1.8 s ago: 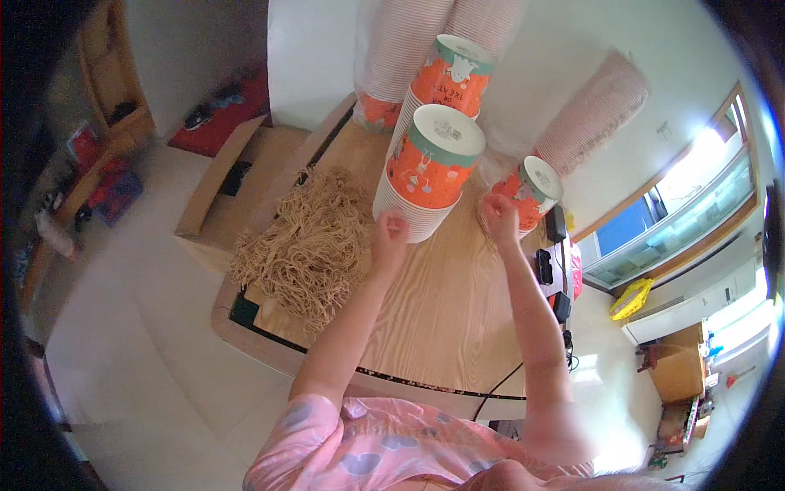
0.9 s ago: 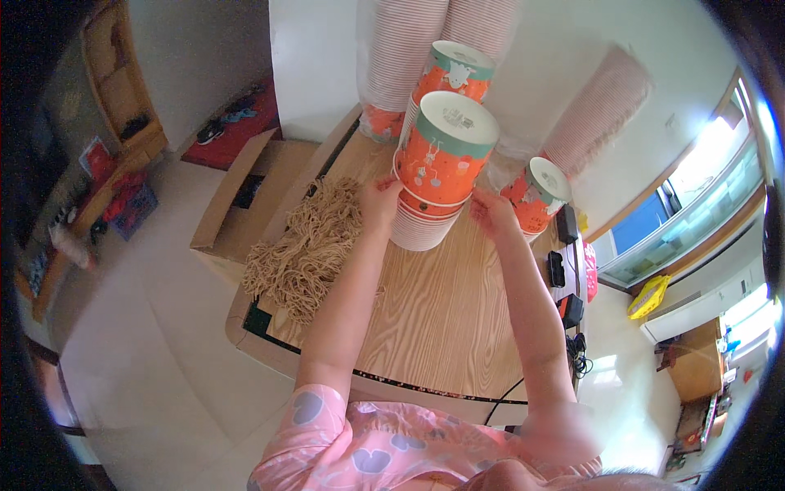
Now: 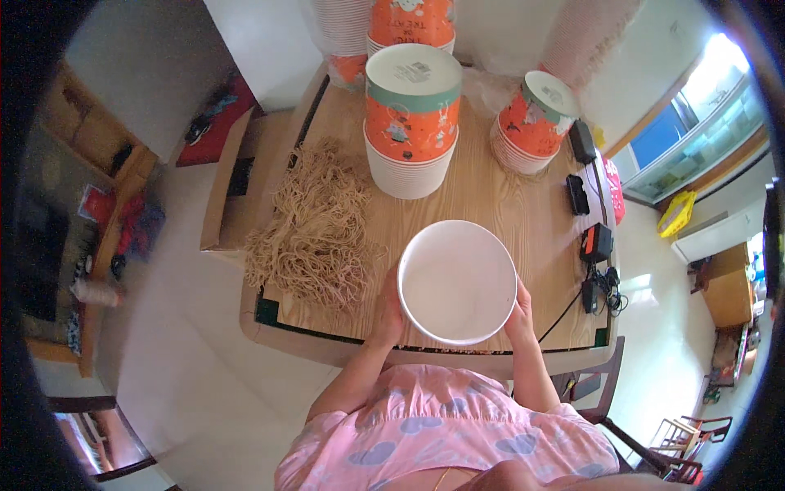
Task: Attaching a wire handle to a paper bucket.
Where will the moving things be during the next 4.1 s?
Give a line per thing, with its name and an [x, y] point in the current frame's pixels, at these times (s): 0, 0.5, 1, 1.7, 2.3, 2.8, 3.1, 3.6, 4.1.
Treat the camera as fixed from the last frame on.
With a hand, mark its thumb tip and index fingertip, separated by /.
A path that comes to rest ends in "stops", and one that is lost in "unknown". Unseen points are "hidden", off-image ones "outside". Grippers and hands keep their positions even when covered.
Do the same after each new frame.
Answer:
orange paper bucket with white interior: [456, 282] [458, 280] [458, 275] [455, 277] [454, 278] [469, 271] stops
strand of tan twine: hidden hidden hidden hidden [354, 277] [362, 316] [420, 349] [444, 372] [485, 317]
left hand: [389, 283]/[404, 263] [404, 276]/[407, 261] [362, 270]/[361, 265] [361, 267]/[357, 263] [336, 279]/[333, 274] [356, 329]/[345, 327] [421, 396]/[425, 390] [439, 375]/[438, 369] [380, 318]/[387, 303]
right hand: [502, 287]/[497, 267] [506, 281]/[500, 262] [502, 285]/[504, 272] [497, 290]/[500, 276] [507, 285]/[509, 275] [519, 355]/[524, 339] [437, 388]/[431, 357] [438, 378]/[438, 364] [615, 305]/[605, 307]

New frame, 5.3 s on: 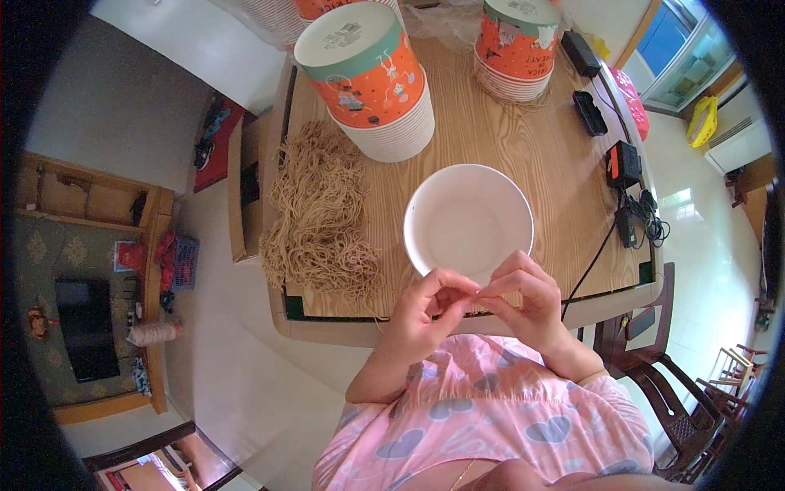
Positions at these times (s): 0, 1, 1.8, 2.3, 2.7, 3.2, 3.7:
strand of tan twine: [476, 296] [480, 297] [515, 260] [521, 252] stops
left hand: [470, 300]/[471, 293] [473, 299]/[476, 292] [511, 263]/[508, 258] [513, 253]/[508, 251] stops
right hand: [482, 303]/[487, 294] [486, 298]/[494, 293] [542, 245]/[548, 216] [532, 249]/[538, 218] [532, 250]/[539, 219] [531, 259]/[530, 246] [530, 254]/[529, 249]

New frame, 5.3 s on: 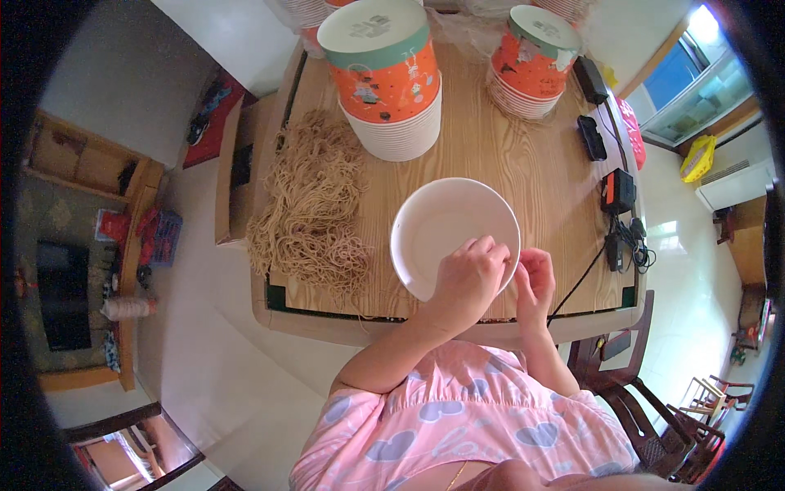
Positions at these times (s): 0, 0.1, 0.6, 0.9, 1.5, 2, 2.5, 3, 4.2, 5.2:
orange paper bucket with white interior: [455, 238] [454, 238] [455, 237] [454, 237] [448, 237] [448, 236] [444, 233] [449, 195] [418, 186] [418, 186]
strand of tan twine: [512, 261] [510, 262] [512, 259] [513, 262] [504, 259] [518, 251] [505, 258] [497, 235] [464, 254] [468, 249]
left hand: [504, 263]/[502, 262] [503, 262]/[501, 261] [501, 261]/[499, 260] [501, 262]/[497, 261] [491, 261]/[488, 260] [492, 263]/[491, 256] [495, 253]/[493, 250] [495, 220]/[492, 216] [453, 292]/[455, 277] [468, 293]/[471, 293]
right hand: [517, 263]/[519, 257] [515, 264]/[516, 257] [518, 259]/[520, 253] [511, 267]/[514, 260] [507, 267]/[512, 259] [534, 249]/[536, 246] [498, 267]/[501, 256] [494, 242]/[493, 239] [489, 272]/[496, 264] [475, 264]/[474, 261]

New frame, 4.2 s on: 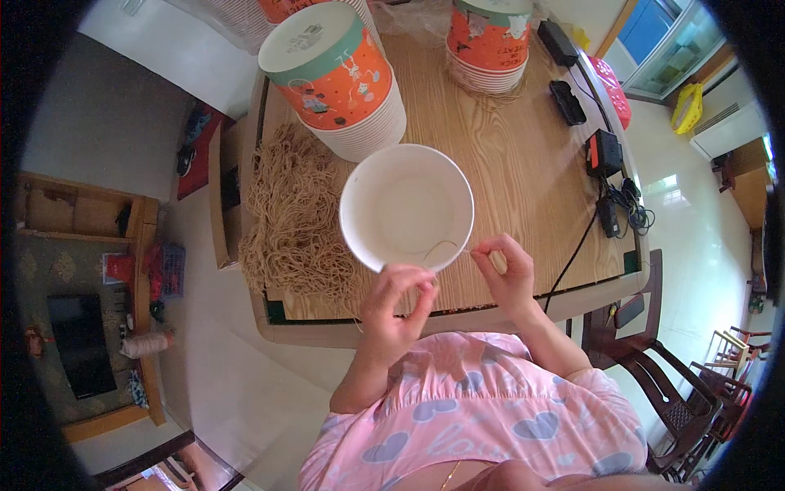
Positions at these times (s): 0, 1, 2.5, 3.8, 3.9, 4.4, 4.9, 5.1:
orange paper bucket with white interior: [406, 210] [406, 210] [406, 210] [406, 210] [406, 210] [406, 210] [386, 178] [392, 185]
strand of tan twine: [442, 244] [449, 238] [446, 248] [449, 250] [448, 250] [455, 247] [452, 228] [425, 252]
left hand: [433, 286]/[430, 271] [456, 282]/[460, 282] [452, 268]/[457, 270] [457, 267]/[460, 269] [457, 267]/[460, 269] [437, 252]/[420, 231] [443, 291]/[445, 280] [425, 338]/[427, 323]
right hand: [475, 259]/[480, 249] [457, 252]/[456, 249] [464, 282]/[472, 275] [470, 284]/[481, 276] [471, 283]/[481, 276] [474, 266]/[482, 269] [472, 251]/[479, 253] [453, 226]/[458, 228]

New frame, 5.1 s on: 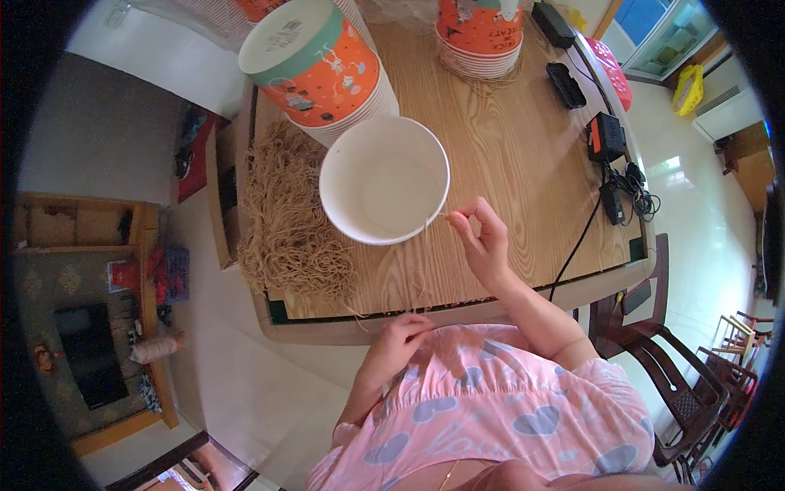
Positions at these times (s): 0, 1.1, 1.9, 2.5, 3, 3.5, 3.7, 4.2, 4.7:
orange paper bucket with white interior: [384, 180] [442, 160] [431, 167] [427, 172] [426, 173] [430, 170] stops
strand of tan twine: [424, 245] [435, 240] [437, 240] [438, 245] [437, 244] [441, 240] stops
left hand: [427, 333]/[429, 318] [438, 239]/[438, 235] [434, 246]/[428, 244] [435, 257]/[437, 248] [437, 259]/[436, 249] [435, 244]/[433, 234] stops
right hand: [451, 218]/[457, 221] [442, 243]/[445, 239] [445, 236]/[443, 236] [445, 245]/[444, 239] [450, 246]/[449, 240] [449, 246]/[449, 240] [449, 245]/[449, 239] [453, 241]/[458, 238] [450, 246]/[452, 243]

